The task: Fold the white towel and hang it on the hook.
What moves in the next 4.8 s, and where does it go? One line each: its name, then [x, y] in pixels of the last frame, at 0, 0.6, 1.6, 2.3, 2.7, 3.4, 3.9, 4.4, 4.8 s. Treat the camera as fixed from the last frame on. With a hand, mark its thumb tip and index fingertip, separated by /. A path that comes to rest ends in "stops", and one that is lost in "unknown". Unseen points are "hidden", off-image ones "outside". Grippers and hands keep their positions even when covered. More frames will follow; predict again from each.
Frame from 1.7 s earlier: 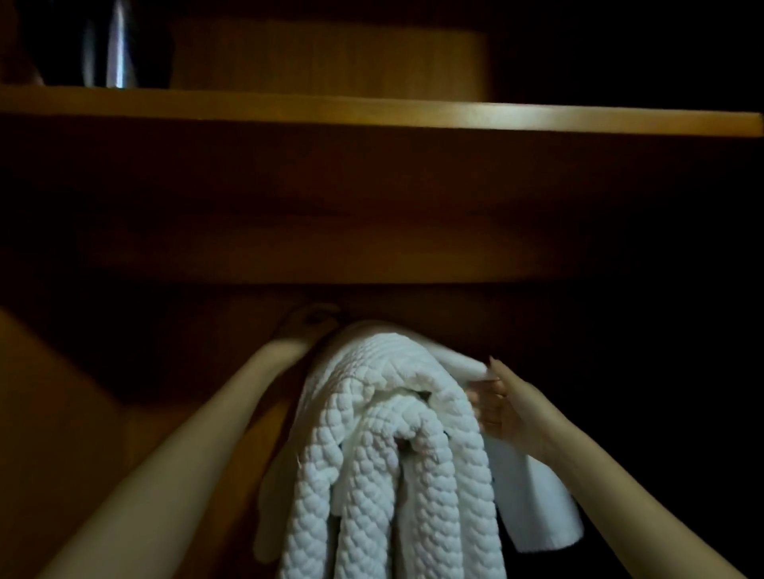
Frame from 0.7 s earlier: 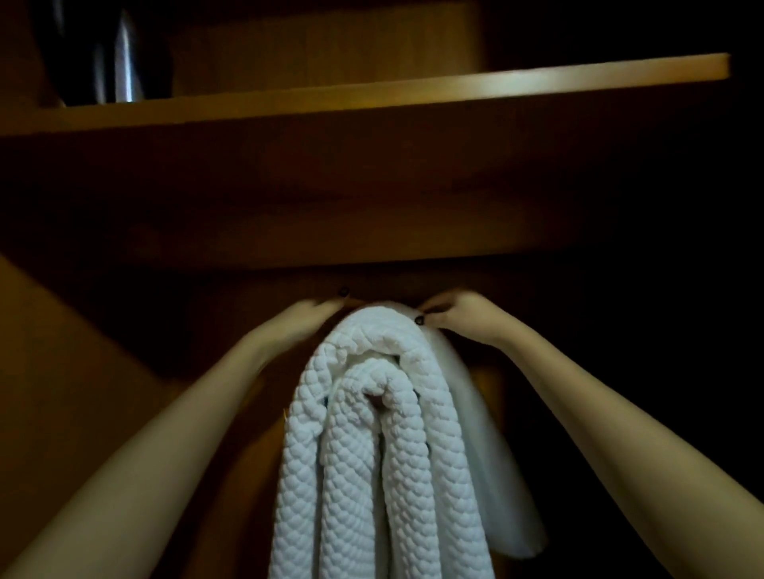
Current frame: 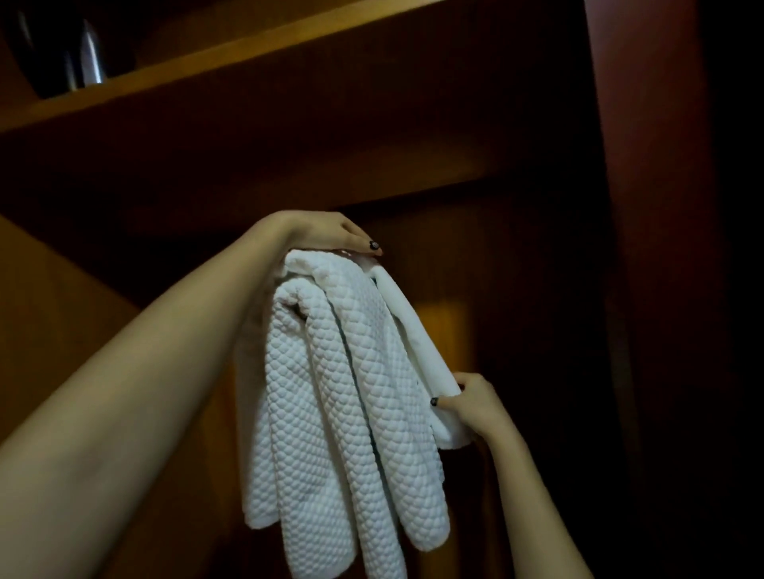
smooth white hand towel: [420, 352] [411, 359] [249, 386] stops
left hand: [380, 247]/[381, 258] [377, 262]/[373, 270] [297, 436]/[315, 392] unknown
right hand: [436, 401]/[433, 387] [443, 396]/[417, 405] [359, 495]/[392, 426] unknown

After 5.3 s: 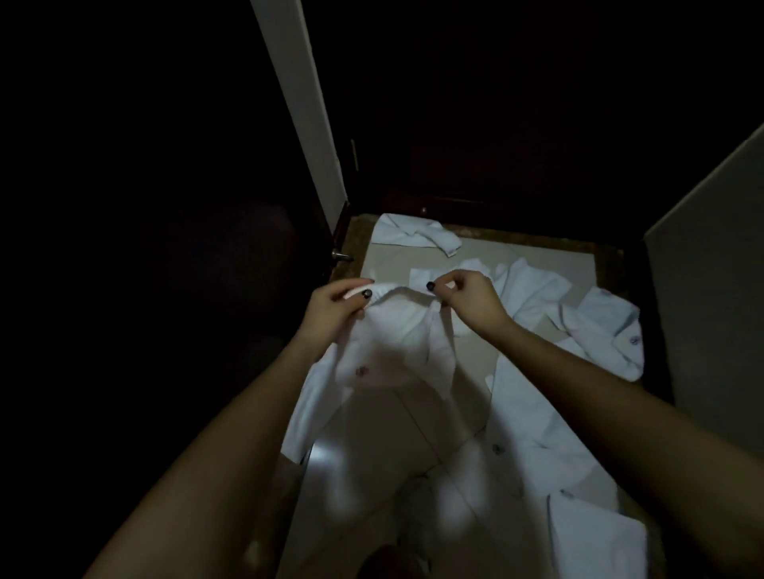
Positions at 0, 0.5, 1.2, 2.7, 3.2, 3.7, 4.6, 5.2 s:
white washcloth with red flower logo: [396, 338] outside hidden hidden hidden hidden hidden hidden

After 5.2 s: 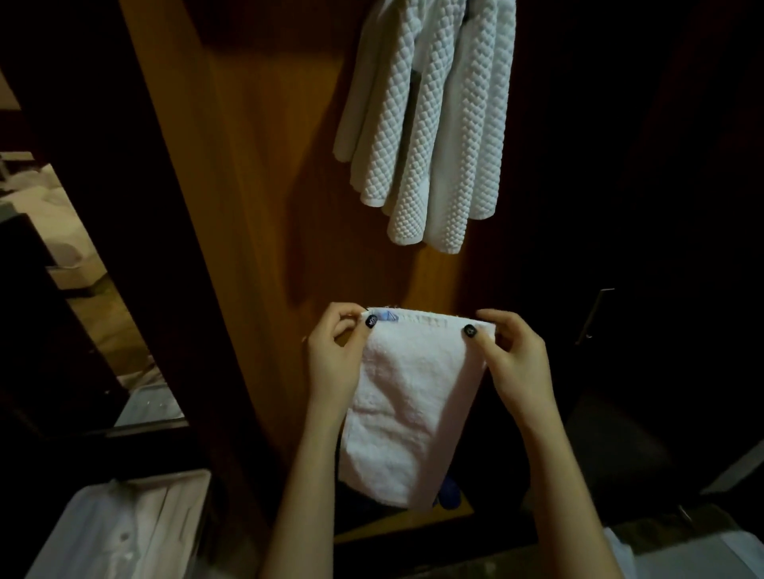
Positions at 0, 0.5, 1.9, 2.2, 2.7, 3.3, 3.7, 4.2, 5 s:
white washcloth with red flower logo: [408, 404] [427, 378] [432, 407] [434, 415] [437, 380] [451, 367] [461, 359] [485, 357] [498, 362]
left hand: [367, 318]/[368, 314] [395, 330]/[396, 332] [434, 335]/[433, 342] [440, 343]/[436, 346] [419, 335]/[411, 316] [429, 392]/[401, 400] [439, 389]/[417, 349] [472, 388]/[431, 365] [476, 394]/[448, 361]
right hand: [467, 326]/[473, 315] [493, 324]/[492, 322] [450, 348]/[460, 364] [455, 348]/[473, 360] [446, 317]/[458, 330] [471, 294]/[477, 303] [484, 280]/[489, 281] [500, 273]/[491, 269] [532, 273]/[526, 270]

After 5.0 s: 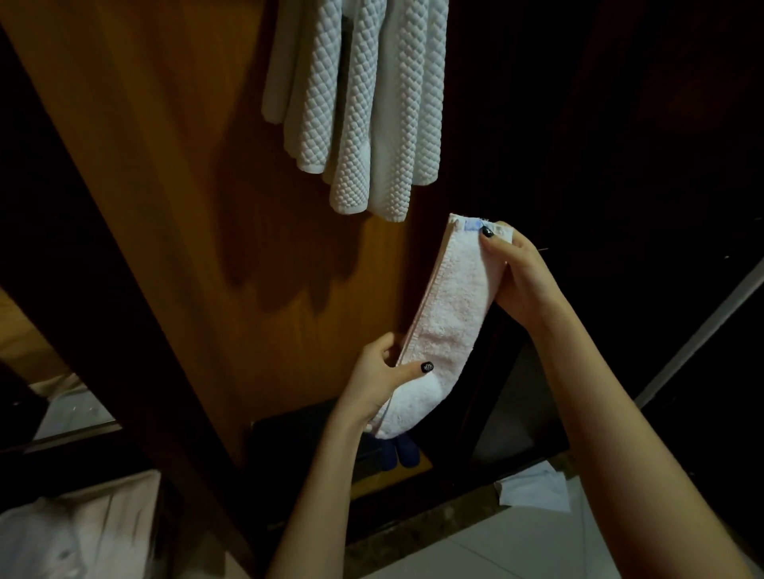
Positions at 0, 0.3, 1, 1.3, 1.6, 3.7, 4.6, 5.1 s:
white washcloth with red flower logo: [448, 325] [438, 313] [456, 281] [451, 248] [439, 171] outside hidden hidden
left hand: [429, 358]/[400, 328] [414, 352]/[380, 353] [395, 321]/[407, 283] [376, 274]/[387, 265] [349, 197]/[355, 171] outside outside [569, 135]/[575, 112]
right hand: [476, 234]/[471, 232] [471, 237]/[480, 240] [533, 210]/[532, 217] [541, 193]/[540, 203] [540, 130]/[554, 91] outside outside [617, 160]/[627, 138]

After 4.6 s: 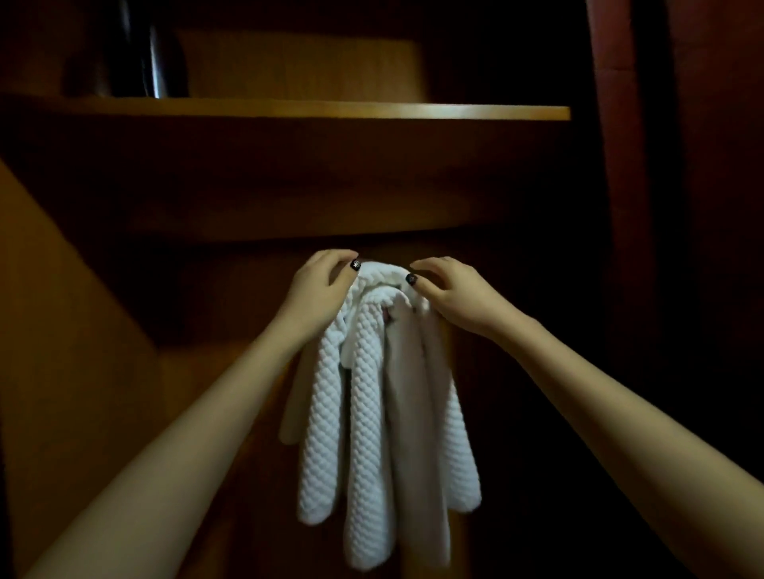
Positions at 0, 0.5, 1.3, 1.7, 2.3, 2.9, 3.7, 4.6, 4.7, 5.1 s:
left hand: [351, 263]/[355, 254] [645, 506]/[638, 465] outside outside outside outside outside outside outside outside
right hand: [409, 275]/[411, 264] [755, 556]/[745, 498] outside outside outside outside outside outside outside outside

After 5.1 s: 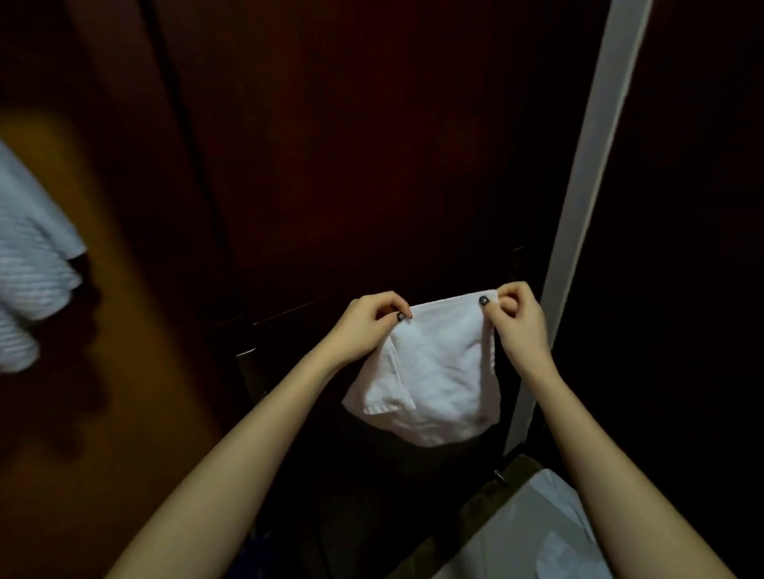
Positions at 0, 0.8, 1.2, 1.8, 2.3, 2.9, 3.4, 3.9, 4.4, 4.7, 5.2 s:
white washcloth with red flower logo: [432, 370] outside outside hidden hidden hidden hidden hidden hidden hidden hidden
left hand: [399, 314]/[411, 317] [95, 451]/[108, 442] outside outside outside outside outside outside outside outside outside
right hand: [484, 301]/[491, 304] [178, 525]/[177, 536] outside outside outside outside outside outside outside outside outside

